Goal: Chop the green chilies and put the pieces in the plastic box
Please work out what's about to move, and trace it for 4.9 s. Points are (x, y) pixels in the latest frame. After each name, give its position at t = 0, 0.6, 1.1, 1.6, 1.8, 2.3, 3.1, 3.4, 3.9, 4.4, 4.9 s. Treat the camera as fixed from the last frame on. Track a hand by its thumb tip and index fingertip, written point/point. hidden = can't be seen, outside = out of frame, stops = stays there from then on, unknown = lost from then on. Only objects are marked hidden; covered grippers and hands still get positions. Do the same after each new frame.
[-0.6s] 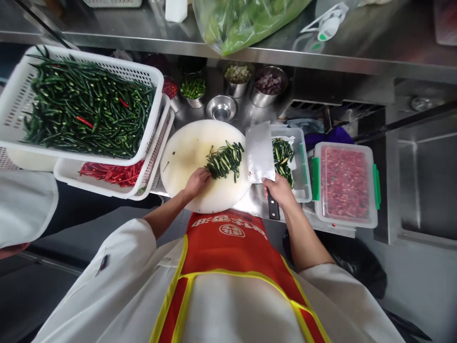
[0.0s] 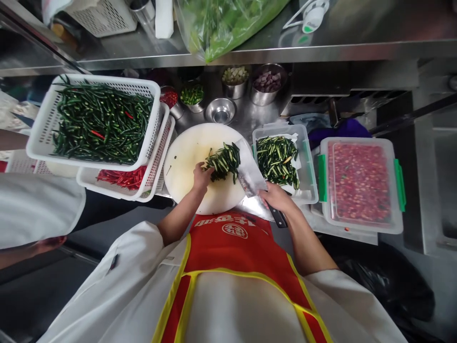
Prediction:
steel cleaver with black handle: (253, 177) (232, 197) (271, 200) (298, 203) (318, 203) (344, 220) (271, 199) (262, 187) (242, 182) (221, 187) (305, 173)
pile of sliced green chilies: (224, 161) (213, 168) (264, 159) (276, 160) hidden hidden hidden hidden hidden hidden hidden
few green chili slices: hidden hidden (209, 155) (209, 155) (209, 155) (209, 155) (213, 156) (220, 164) (221, 173) (212, 175) hidden
right hand: (256, 192)/(261, 195) (233, 206)/(238, 207) (268, 217)/(269, 219) (294, 222)/(295, 223) (313, 227)/(316, 228) (330, 244)/(335, 248) (274, 224)/(278, 226) (261, 209)/(265, 209) (246, 203)/(249, 204) (228, 205)/(231, 205) (293, 203)/(295, 205)

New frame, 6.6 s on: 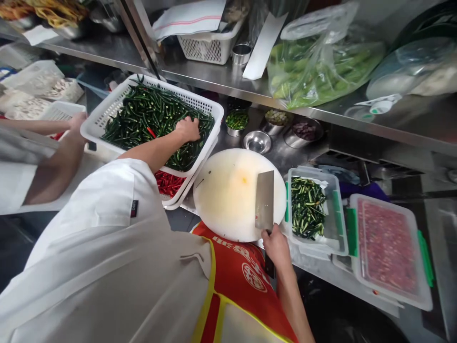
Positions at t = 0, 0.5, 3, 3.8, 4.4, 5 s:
handful of whole green chilies: hidden hidden (150, 123) (238, 188) (229, 184) (228, 179)
left hand: (204, 138)/(196, 119) (186, 131)/(188, 126) (171, 121)/(168, 113) (249, 183)/(252, 176) (234, 185)/(235, 176) (251, 188)/(253, 190)
right hand: (265, 229)/(265, 230) (264, 230)/(265, 231) (263, 229)/(265, 230) (262, 230)/(265, 231) (257, 232)/(259, 226) (263, 243)/(264, 231)

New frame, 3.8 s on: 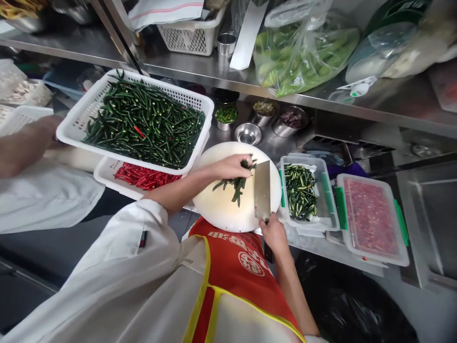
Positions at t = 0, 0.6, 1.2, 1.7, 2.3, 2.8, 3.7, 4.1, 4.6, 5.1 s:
steel cleaver with black handle: (263, 195) (262, 195) (264, 199) (272, 197) (276, 201) (273, 198) (267, 194) (269, 194) (270, 195) (260, 182)
handful of whole green chilies: (236, 180) (225, 179) (224, 173) stops
single green chili: hidden hidden hidden (250, 190) (255, 190) (255, 189) (264, 195) (252, 193) (255, 192) (251, 188)
left hand: (246, 174)/(248, 167) (230, 178)/(230, 170) (246, 180)/(249, 182) (248, 189)/(250, 191) (256, 190)/(255, 192) (255, 190)/(255, 193) (261, 196)/(262, 196) (252, 188)/(252, 190) stops
right hand: (261, 218)/(264, 219) (257, 221)/(258, 215) (264, 230)/(264, 219) (283, 226)/(279, 223) (295, 228)/(291, 228) unknown

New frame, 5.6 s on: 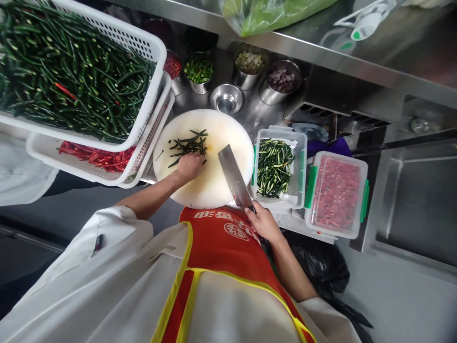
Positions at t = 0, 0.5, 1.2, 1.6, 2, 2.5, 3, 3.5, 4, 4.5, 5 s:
steel cleaver with black handle: (236, 180) (237, 178) (232, 163) (247, 168) (258, 167) (255, 174) (236, 179) (237, 178) (236, 179) (240, 186) (236, 171)
single green chili: (203, 162) (222, 168) (225, 170) hidden hidden hidden hidden hidden hidden hidden hidden
single green chili: hidden hidden hidden hidden hidden hidden (209, 173) (224, 171) (221, 172) (221, 173) hidden
left hand: (202, 165)/(201, 165) (222, 168)/(223, 170) (221, 167)/(223, 169) (202, 170)/(202, 173) (232, 195)/(233, 196) (221, 160)/(221, 162) (204, 172)/(207, 175) (222, 170)/(224, 171) (220, 170)/(220, 171) (219, 170)/(220, 172) (210, 159)/(213, 160)
right hand: (246, 208)/(244, 210) (246, 207)/(245, 210) (237, 190)/(238, 192) (254, 199)/(259, 204) (259, 199)/(263, 205) (256, 205)/(259, 210) (244, 207)/(246, 210) (246, 209)/(244, 208) (246, 208)/(244, 208) (252, 212)/(249, 213) (244, 200)/(243, 203)

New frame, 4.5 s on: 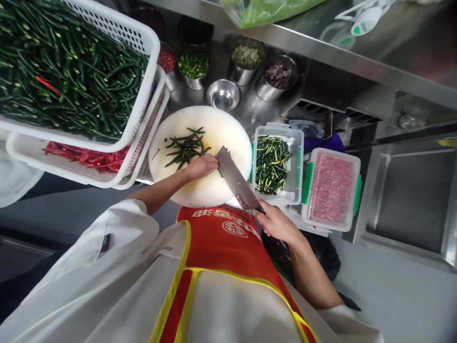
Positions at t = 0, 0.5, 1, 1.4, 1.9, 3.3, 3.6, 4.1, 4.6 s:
steel cleaver with black handle: (239, 184) (235, 169) (238, 179) (235, 178) (236, 181) (234, 184) (226, 171) (229, 192) (230, 176)
single green chili: hidden hidden (210, 154) (220, 170) (219, 172) (216, 172) (217, 173) hidden hidden
single green chili: hidden hidden hidden hidden hidden (208, 142) (208, 142) (214, 139) (216, 172)
left hand: (218, 168)/(219, 170) (208, 157)/(211, 158) (209, 153)/(210, 156) (218, 168)/(219, 170) (217, 169)/(219, 171) (214, 169)/(215, 172) (215, 169)/(215, 172) (210, 139)/(213, 140) (216, 173)/(217, 171)
right hand: (252, 209)/(249, 210) (243, 198)/(242, 201) (247, 208)/(250, 213) (245, 208)/(245, 209) (246, 207)/(244, 208) (246, 212)/(246, 214) (234, 198)/(234, 201) (245, 218)/(245, 222) (239, 205)/(240, 208)

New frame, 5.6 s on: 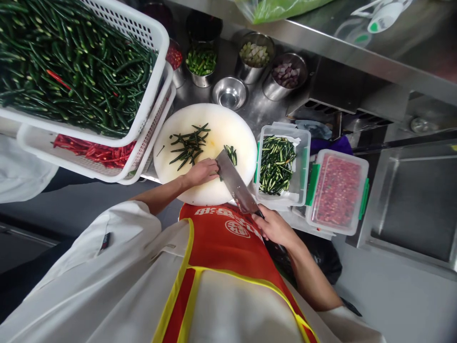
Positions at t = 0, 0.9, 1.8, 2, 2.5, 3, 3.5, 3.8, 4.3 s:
steel cleaver with black handle: (239, 186) (235, 181) (232, 185) (239, 176) (235, 177) (228, 167) (235, 179) (235, 176) (241, 187)
single green chili: hidden hidden (198, 155) (208, 156) (220, 172) (221, 171) hidden hidden hidden
single green chili: hidden hidden hidden hidden hidden hidden (198, 166) (222, 173) (221, 175)
left hand: (219, 175)/(218, 173) (217, 171)/(218, 172) (197, 157)/(195, 157) (204, 157)/(204, 158) (218, 169)/(220, 171) (218, 169)/(219, 170) (197, 167)/(201, 169) (220, 171)/(221, 171) (219, 173)/(219, 175)
right hand: (253, 213)/(250, 215) (249, 209)/(247, 210) (249, 209)/(249, 211) (250, 205)/(250, 207) (249, 206)/(249, 208) (238, 196)/(237, 197) (247, 208)/(245, 209) (247, 205)/(246, 207) (254, 214)/(251, 215)

